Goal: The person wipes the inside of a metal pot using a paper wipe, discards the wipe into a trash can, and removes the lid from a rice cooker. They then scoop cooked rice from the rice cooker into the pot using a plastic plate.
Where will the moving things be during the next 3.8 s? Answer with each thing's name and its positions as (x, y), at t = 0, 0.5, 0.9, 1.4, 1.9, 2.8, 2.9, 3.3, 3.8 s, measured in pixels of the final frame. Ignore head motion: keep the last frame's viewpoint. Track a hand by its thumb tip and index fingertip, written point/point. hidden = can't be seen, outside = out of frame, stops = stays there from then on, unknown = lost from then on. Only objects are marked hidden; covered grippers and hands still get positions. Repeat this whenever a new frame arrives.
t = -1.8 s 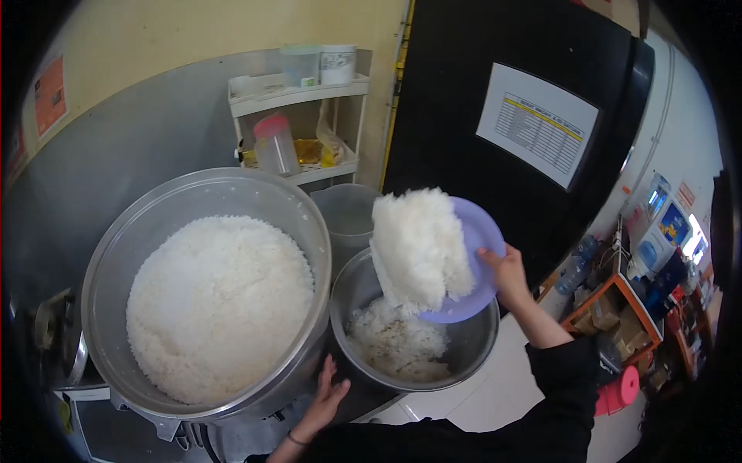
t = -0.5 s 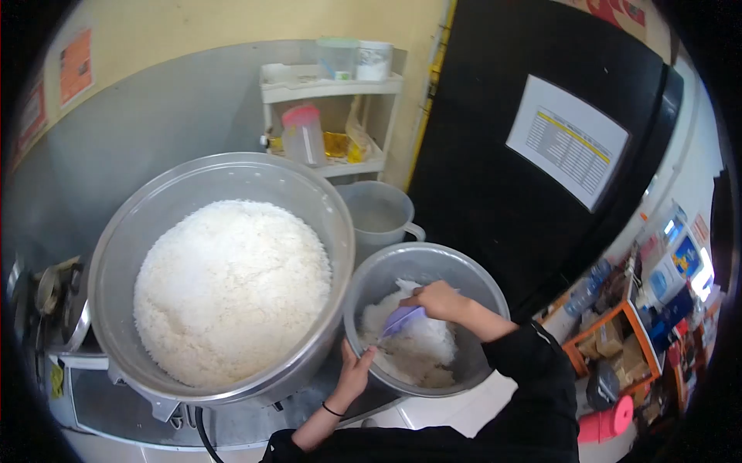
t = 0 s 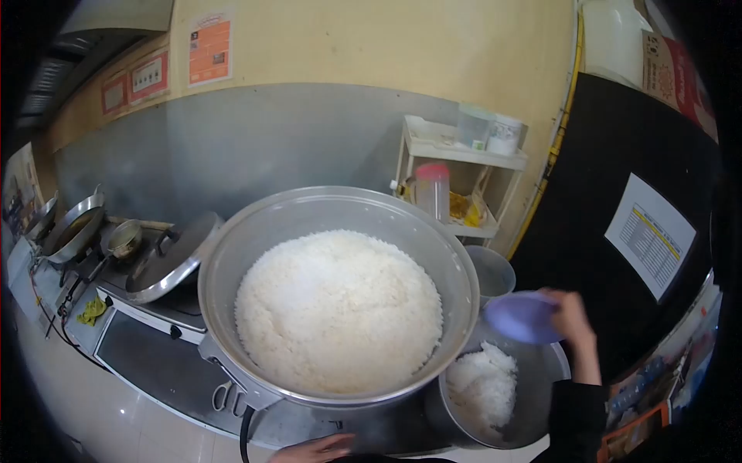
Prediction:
purple plastic plate: (525, 317) (386, 228) (377, 238) (393, 255) (405, 277) (378, 276) (381, 275) (359, 293) (372, 298)
left hand: (347, 452)/(353, 439) (236, 421)/(205, 380) (274, 396)/(249, 376) (268, 405)/(251, 359) (278, 411)/(252, 363) (263, 414)/(242, 370) (262, 412)/(242, 370) (256, 409)/(236, 364) (258, 406)/(239, 366)
right hand: (551, 314)/(539, 299) (402, 209)/(379, 205) (375, 209)/(368, 211) (399, 237)/(402, 234) (418, 264)/(421, 263) (386, 245)/(379, 246) (386, 250)/(379, 251) (350, 277)/(346, 280) (361, 287)/(364, 289)

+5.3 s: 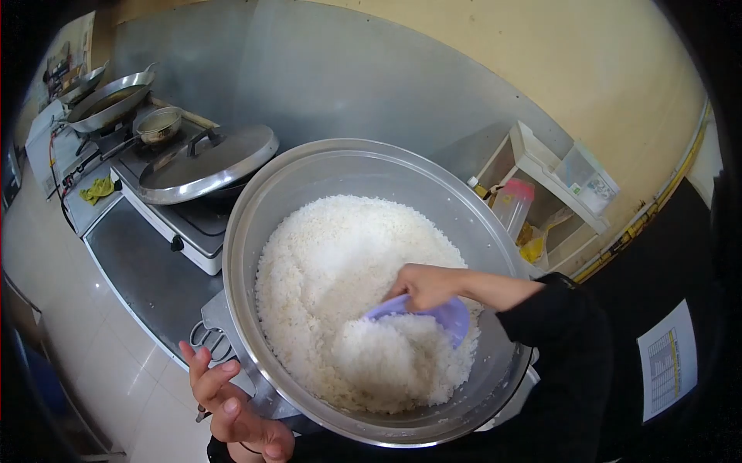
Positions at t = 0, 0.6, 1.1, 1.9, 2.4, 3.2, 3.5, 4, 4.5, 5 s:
purple plastic plate: (424, 315) (427, 316) (438, 320) (381, 319) (387, 314) (420, 287) (515, 313) (577, 419) (532, 442) (493, 437)
left hand: (289, 457)/(223, 395) (290, 445)/(238, 386) (211, 392)/(208, 391) (247, 437)/(193, 387) (272, 430)/(206, 375) (243, 458)/(185, 385) outside outside (429, 454)/(425, 429) (444, 450)/(446, 419)
right hand: (411, 307)/(388, 310) (414, 303)/(409, 306) (460, 320)/(438, 317) (411, 320)/(405, 319) (429, 321)/(413, 313) (469, 305)/(436, 294) (557, 346)/(531, 318) (584, 445)/(585, 427) outside/(545, 444) (511, 445)/(507, 435)

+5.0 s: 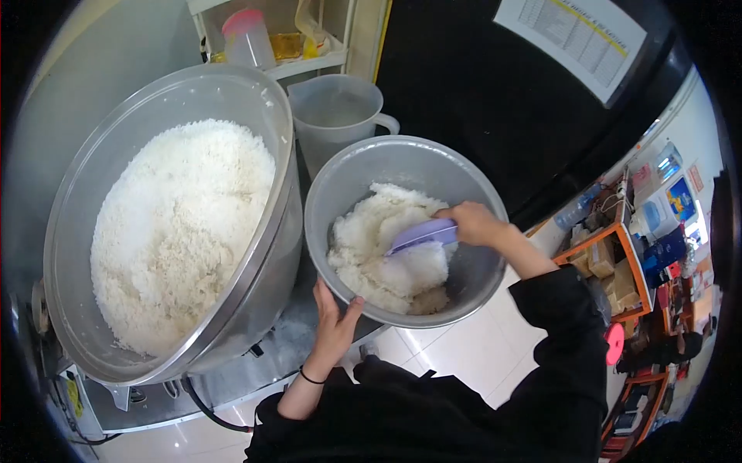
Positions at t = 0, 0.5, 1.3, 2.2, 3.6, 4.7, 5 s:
purple plastic plate: (422, 236) (422, 250) (416, 245) (468, 192) (406, 221) (136, 192) (137, 209)
left hand: (359, 300)/(326, 267) (361, 300)/(330, 271) (295, 391)/(301, 365) (321, 383)/(325, 361) (187, 450)/(202, 416) (80, 403)/(62, 374) (85, 405)/(67, 383)
right hand: (453, 229)/(438, 223) (449, 246)/(442, 240) (438, 228)/(433, 227) (506, 196)/(490, 184) (430, 217)/(425, 191) (133, 155)/(123, 163) (128, 185)/(125, 193)

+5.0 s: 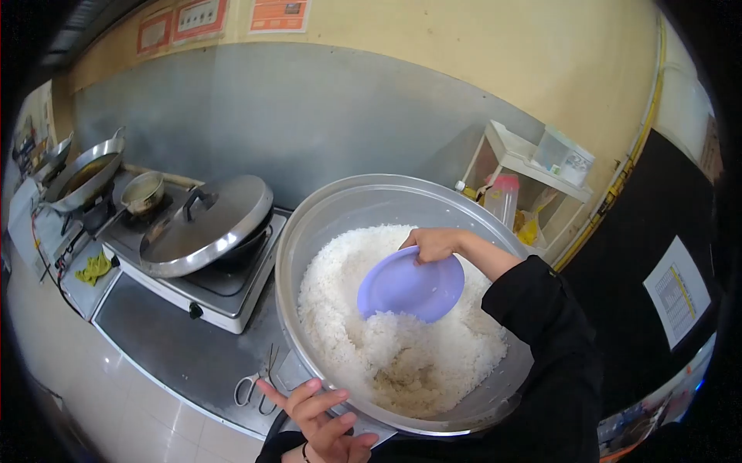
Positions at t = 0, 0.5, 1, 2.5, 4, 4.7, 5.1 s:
purple plastic plate: (410, 286) (397, 304) (412, 331) (445, 320) (551, 401) (591, 291) (470, 262)
left hand: (378, 441)/(343, 408) (376, 434)/(355, 410) (372, 437)/(330, 407) (355, 457)/(297, 431) (505, 432)/(494, 400) outside (467, 298)/(483, 205)
right hand: (421, 265)/(403, 263) (397, 285)/(389, 286) (413, 312)/(406, 314) (501, 305)/(476, 305) (565, 407)/(560, 394) (624, 294)/(618, 270) (479, 244)/(471, 238)

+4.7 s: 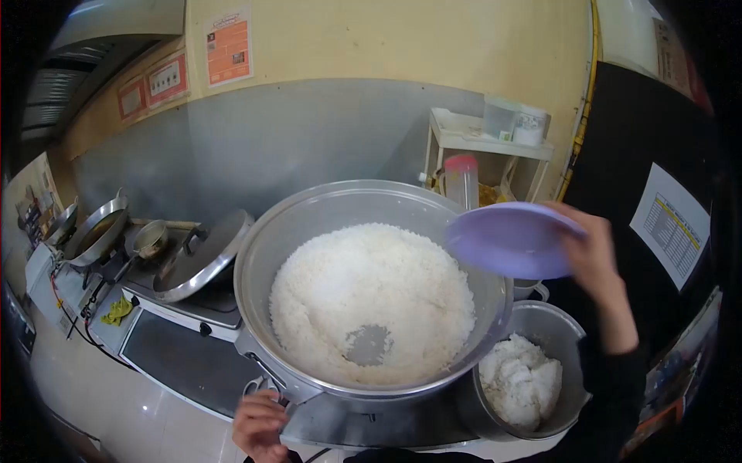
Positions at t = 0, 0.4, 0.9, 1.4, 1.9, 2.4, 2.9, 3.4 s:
purple plastic plate: (515, 241) (408, 242) (414, 243) (402, 246) (408, 252) (419, 260) (418, 261) (404, 260)
left hand: (287, 456)/(282, 422) (296, 252)/(296, 186) (402, 223)/(422, 211) (435, 229)/(431, 222) (422, 238)/(415, 231) (408, 243)/(408, 248) (393, 254)/(398, 254) (378, 257)/(381, 264)
right hand: (562, 236)/(544, 212) (411, 224)/(406, 220) (401, 225)/(402, 215) (418, 252)/(415, 247) (413, 258)/(410, 257) (425, 250)/(423, 252) (419, 251)/(411, 255) (406, 251)/(400, 256)

